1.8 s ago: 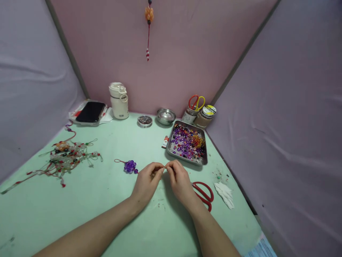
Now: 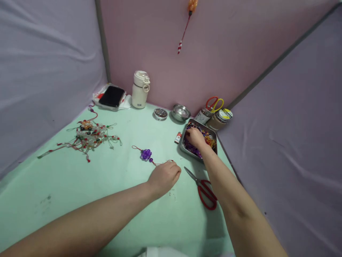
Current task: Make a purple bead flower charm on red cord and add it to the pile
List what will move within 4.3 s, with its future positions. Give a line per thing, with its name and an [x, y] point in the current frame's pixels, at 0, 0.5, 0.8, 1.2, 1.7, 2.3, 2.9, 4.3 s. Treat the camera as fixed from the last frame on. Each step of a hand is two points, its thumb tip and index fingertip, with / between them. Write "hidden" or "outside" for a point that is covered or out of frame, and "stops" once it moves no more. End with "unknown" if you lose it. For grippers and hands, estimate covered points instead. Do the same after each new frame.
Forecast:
purple bead flower charm on red cord: [146, 155] [146, 155] [149, 155] [160, 161] [160, 161] [163, 158] [151, 155] [150, 155]
small white bead: hidden [185, 152] [182, 155] [181, 157] [181, 158] [186, 154] [178, 159] [177, 160]
left hand: [179, 170]/[179, 174] [177, 161]/[178, 162] [174, 150]/[173, 152] [173, 148]/[170, 148] [172, 141]/[167, 142] [178, 155]/[175, 156] [175, 158]/[175, 159] [175, 158]/[174, 160]
right hand: [188, 134]/[187, 135] [188, 152]/[187, 150] [184, 156]/[182, 155] [183, 158]/[181, 158] [185, 159]/[182, 159] [188, 155]/[187, 153] [180, 158]/[180, 156] [179, 160]/[179, 158]

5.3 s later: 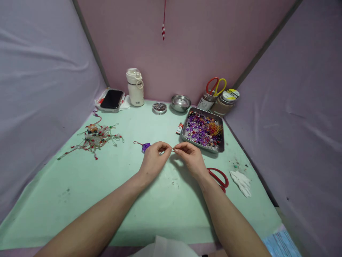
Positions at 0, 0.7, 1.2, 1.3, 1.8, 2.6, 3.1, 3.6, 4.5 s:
purple bead flower charm on red cord: [146, 148] [147, 148] [146, 148] [146, 148] [146, 148] [163, 151] [163, 153] [164, 150] [168, 153]
left hand: [170, 149]/[172, 151] [171, 149]/[173, 151] [174, 149]/[174, 152] [173, 149]/[173, 153] [173, 149]/[172, 153] [163, 151]/[164, 154] [165, 149]/[170, 149] [166, 147]/[166, 148] [174, 155]/[176, 156]
right hand: [174, 150]/[176, 149] [174, 150]/[176, 147] [175, 150]/[174, 145] [175, 151]/[173, 146] [175, 151]/[173, 145] [193, 143]/[200, 138] [196, 143]/[201, 138] [187, 144]/[186, 142] [182, 147]/[178, 147]

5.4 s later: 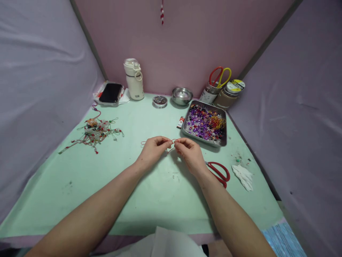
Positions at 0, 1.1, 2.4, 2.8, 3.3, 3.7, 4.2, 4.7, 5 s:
right hand: [174, 142]/[175, 144] [177, 142]/[177, 145] [177, 145]/[179, 145] [172, 150]/[174, 151] [178, 140]/[180, 140] [179, 139]/[180, 139] [173, 145]/[177, 139] [174, 145]/[176, 140] [175, 144]/[178, 144]

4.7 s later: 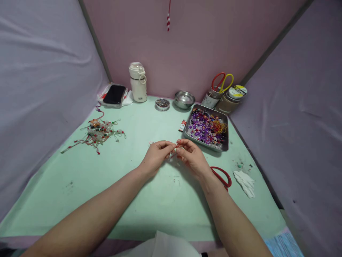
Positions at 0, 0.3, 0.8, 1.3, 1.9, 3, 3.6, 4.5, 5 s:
left hand: [177, 145]/[178, 149] [177, 147]/[178, 151] [177, 147]/[178, 150] [176, 148]/[178, 151] [177, 148]/[178, 152] [177, 147]/[174, 147] [175, 145]/[172, 146] [172, 153]/[171, 143] [170, 152]/[173, 141]
right hand: [176, 149]/[179, 143] [177, 148]/[181, 147] [178, 147]/[180, 149] [177, 150]/[181, 152] [179, 146]/[181, 148] [180, 146]/[181, 146] [179, 147]/[180, 147] [178, 149]/[180, 147] [175, 150]/[177, 156]

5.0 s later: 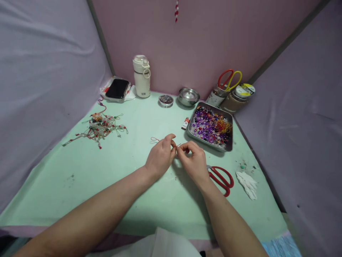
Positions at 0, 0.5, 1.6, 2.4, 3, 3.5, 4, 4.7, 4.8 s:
purple bead flower charm on red cord: [176, 149] [175, 148] [167, 145] [165, 146] [167, 146] [175, 152] [171, 151] stops
left hand: [173, 150]/[176, 139] [178, 146]/[172, 135] [177, 144]/[171, 137] [178, 144]/[173, 139] [180, 144]/[174, 138] [182, 147]/[178, 139] [179, 141]/[172, 135] [176, 139]/[167, 134] [176, 139]/[167, 134]
right hand: [178, 148]/[180, 154] [182, 146]/[181, 152] [182, 145]/[180, 145] [180, 146]/[182, 146] [180, 147]/[182, 146] [184, 143]/[184, 144] [182, 144]/[184, 140] [177, 147]/[178, 147] [179, 147]/[177, 150]

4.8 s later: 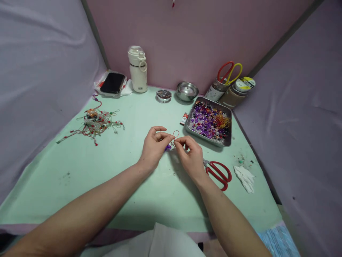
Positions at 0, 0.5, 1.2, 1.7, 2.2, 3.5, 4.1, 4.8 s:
left hand: [174, 135]/[165, 130] [174, 139]/[167, 131] [178, 141]/[171, 132] [176, 141]/[170, 133] [175, 141]/[171, 135] [179, 144]/[179, 142] [177, 140]/[176, 141] [176, 139]/[175, 140]
right hand: [177, 143]/[175, 146] [179, 143]/[174, 142] [179, 139]/[180, 138] [179, 141]/[179, 143] [179, 139]/[179, 144] [180, 141]/[183, 141] [181, 140]/[183, 141] [181, 140]/[186, 144]

